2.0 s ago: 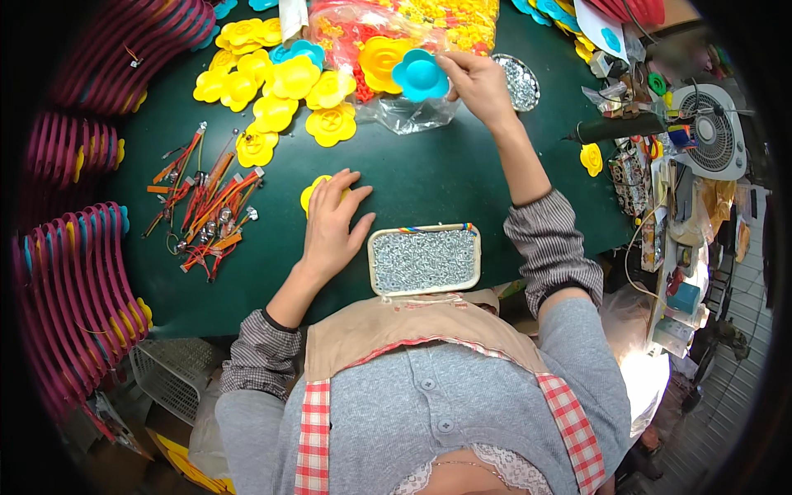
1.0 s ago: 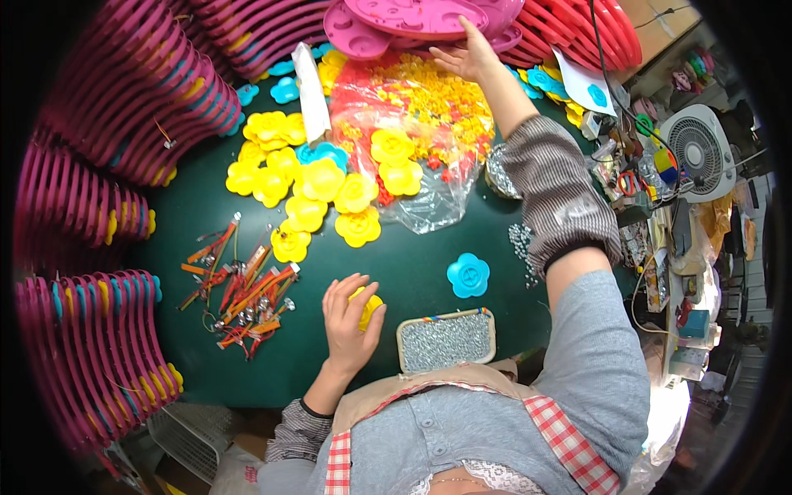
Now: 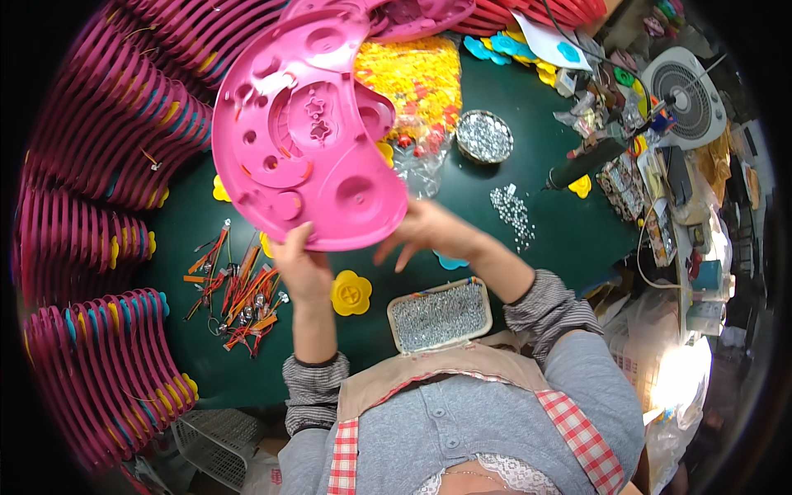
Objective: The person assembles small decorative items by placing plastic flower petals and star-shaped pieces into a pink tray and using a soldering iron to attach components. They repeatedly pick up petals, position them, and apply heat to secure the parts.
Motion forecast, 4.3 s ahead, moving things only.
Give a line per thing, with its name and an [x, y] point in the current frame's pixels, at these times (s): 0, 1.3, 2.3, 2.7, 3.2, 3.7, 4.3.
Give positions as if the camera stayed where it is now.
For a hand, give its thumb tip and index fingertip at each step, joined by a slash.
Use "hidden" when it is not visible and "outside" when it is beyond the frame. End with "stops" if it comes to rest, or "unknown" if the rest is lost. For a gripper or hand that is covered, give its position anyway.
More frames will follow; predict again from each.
pink crescent plastic tray: [303, 136] [386, 241] [400, 238] stops
small red star piece: hidden hidden hidden hidden hidden [415, 132] [415, 246]
left hand: [296, 219]/[281, 195] [303, 283]/[291, 260] [342, 292]/[325, 268] [339, 291]/[321, 268] [327, 243]/[316, 222] [333, 140]/[336, 128] [405, 117]/[409, 109]
right hand: [407, 200]/[373, 195] [462, 244]/[465, 204] [488, 232]/[489, 195] [486, 233]/[487, 196] [484, 188]/[482, 162] [417, 137]/[408, 125] [424, 246]/[421, 235]

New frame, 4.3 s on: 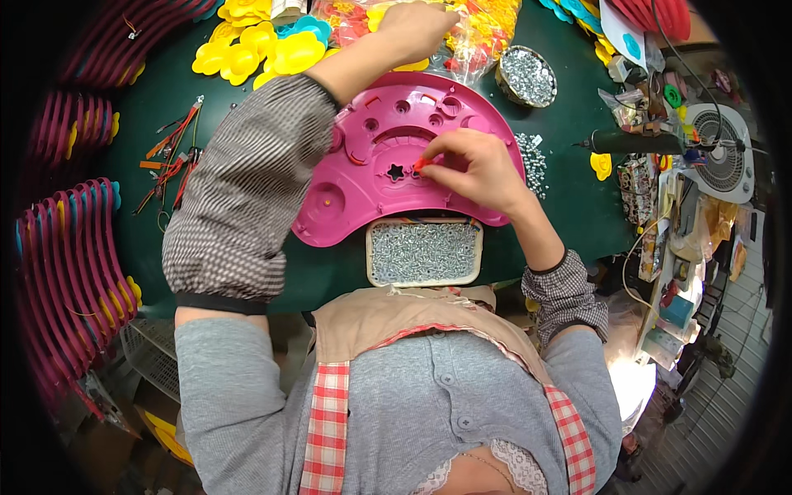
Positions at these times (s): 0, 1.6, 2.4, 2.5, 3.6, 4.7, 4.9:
dark green electric screwdriver: [637, 144] [637, 144] [637, 144] [637, 144] [637, 144] [627, 211] [621, 222]
left hand: [448, 27]/[456, 21] [385, 175]/[395, 171] [378, 265]/[380, 258] [379, 265]/[381, 258] [382, 268]/[388, 262] [379, 170]/[378, 163] [388, 166]/[390, 152]
right hand: [432, 169]/[432, 155] [426, 256]/[426, 248] [434, 175]/[436, 167] [434, 175]/[437, 167] [459, 213]/[461, 199] [584, 212]/[595, 185] [579, 201]/[598, 185]

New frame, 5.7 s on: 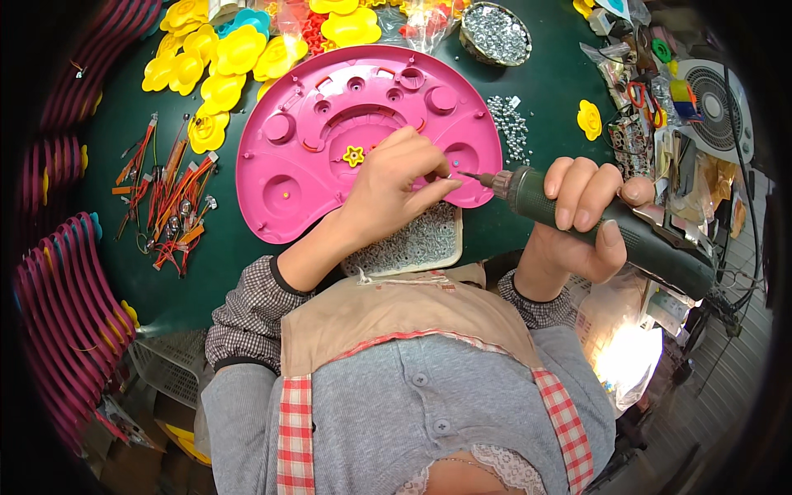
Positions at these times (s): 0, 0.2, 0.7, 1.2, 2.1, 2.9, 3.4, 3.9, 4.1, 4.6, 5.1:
dark green electric screwdriver: [600, 226] [602, 226] [598, 235] [565, 182] [622, 225] [492, 266] [320, 203] [282, 175] [287, 156] [317, 172] [403, 278]
left hand: [450, 183]/[444, 175] [446, 185]/[435, 176] [446, 183]/[446, 172] [437, 206]/[429, 191] [468, 198]/[470, 179] [394, 209]/[383, 194] [396, 245]/[393, 241] [406, 248]/[398, 238] [403, 253]/[390, 244] [324, 225]/[312, 220] [354, 224]/[343, 216]
right hand: [602, 232]/[641, 183] [594, 232]/[635, 184] [575, 234]/[616, 188] [513, 161]/[542, 138] [597, 201]/[625, 167] [503, 253]/[535, 183] [309, 185]/[309, 128] [272, 191]/[261, 160] [267, 175]/[254, 144] [292, 192]/[271, 153] [422, 270]/[441, 190]

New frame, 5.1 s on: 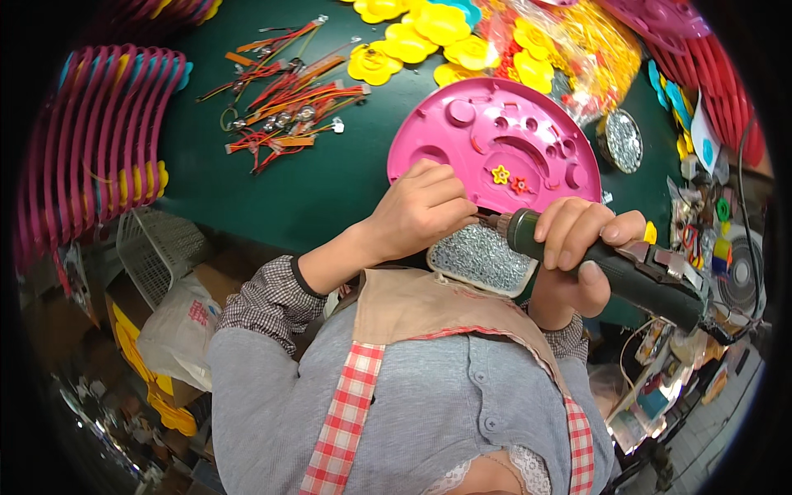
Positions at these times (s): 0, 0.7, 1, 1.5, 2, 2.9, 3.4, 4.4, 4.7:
dark green electric screwdriver: [606, 266] [584, 172] [595, 204] [637, 237] [644, 267] [649, 289] [637, 254] [632, 224] [641, 264]
wire harness with orange circuit board: hidden hidden hidden [289, 10] outside [482, 138] [513, 176] stops
left hand: [466, 223]/[468, 211] [439, 175]/[440, 160] [339, 78]/[337, 69] [241, 9]/[241, 7] unknown
right hand: [582, 274]/[614, 231] [540, 174]/[565, 124] [566, 204]/[592, 158] [625, 226]/[652, 195] [639, 256]/[668, 229] [636, 271]/[666, 253] [612, 220]/[642, 210] [595, 190]/[615, 170] [617, 239]/[641, 212]

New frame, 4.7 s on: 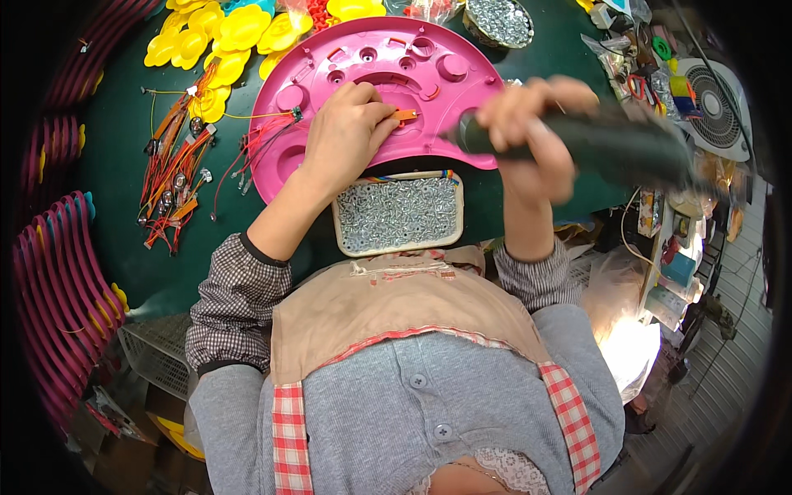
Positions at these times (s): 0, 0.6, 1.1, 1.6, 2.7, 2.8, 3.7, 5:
dark green electric screwdriver: [569, 140] [591, 217] [586, 216] [576, 175] [550, 161] [539, 158] [448, 58] [598, 148]
wire harness with orange circuit board: [396, 116] [373, 120] [373, 120] [373, 120] [373, 120] [373, 120] [373, 120] [377, 124]
left hand: [394, 122]/[390, 108] [431, 192]/[433, 180] [424, 205]/[418, 194] [385, 156]/[380, 145] [389, 173]/[382, 162] [385, 174]/[374, 160] [393, 190]/[381, 141] [184, 165]/[184, 162]
right hand: [520, 124]/[534, 76] [565, 224]/[595, 173] [564, 235]/[593, 175] [529, 170]/[554, 105] [529, 177]/[551, 99] [507, 164]/[531, 89] [382, 76]/[385, 31] [586, 139]/[603, 93]

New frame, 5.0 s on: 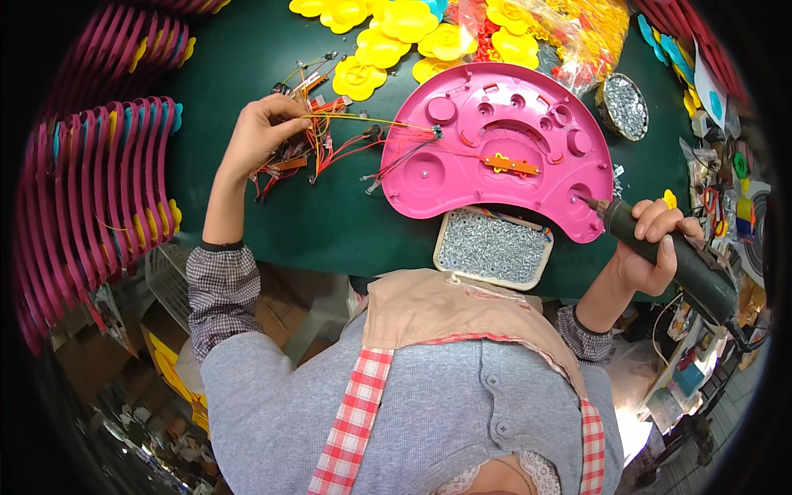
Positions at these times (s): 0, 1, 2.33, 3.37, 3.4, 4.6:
dark green electric screwdriver: [671, 257] [668, 262] [668, 272] [690, 265] stops
wire harness with orange circuit board: [495, 161] [499, 166] [489, 161] [490, 165] [491, 165] [548, 205]
left hand: [306, 122]/[305, 118] [357, 121]/[355, 125] [359, 162]/[369, 136] [542, 122]/[546, 112] [543, 122]/[546, 111] [577, 181]/[576, 172]
right hand: [664, 247]/[689, 216] [663, 251]/[688, 222] [663, 262]/[689, 232] [681, 236]/[707, 229] [685, 222]/[710, 218] [693, 265]/[725, 245]

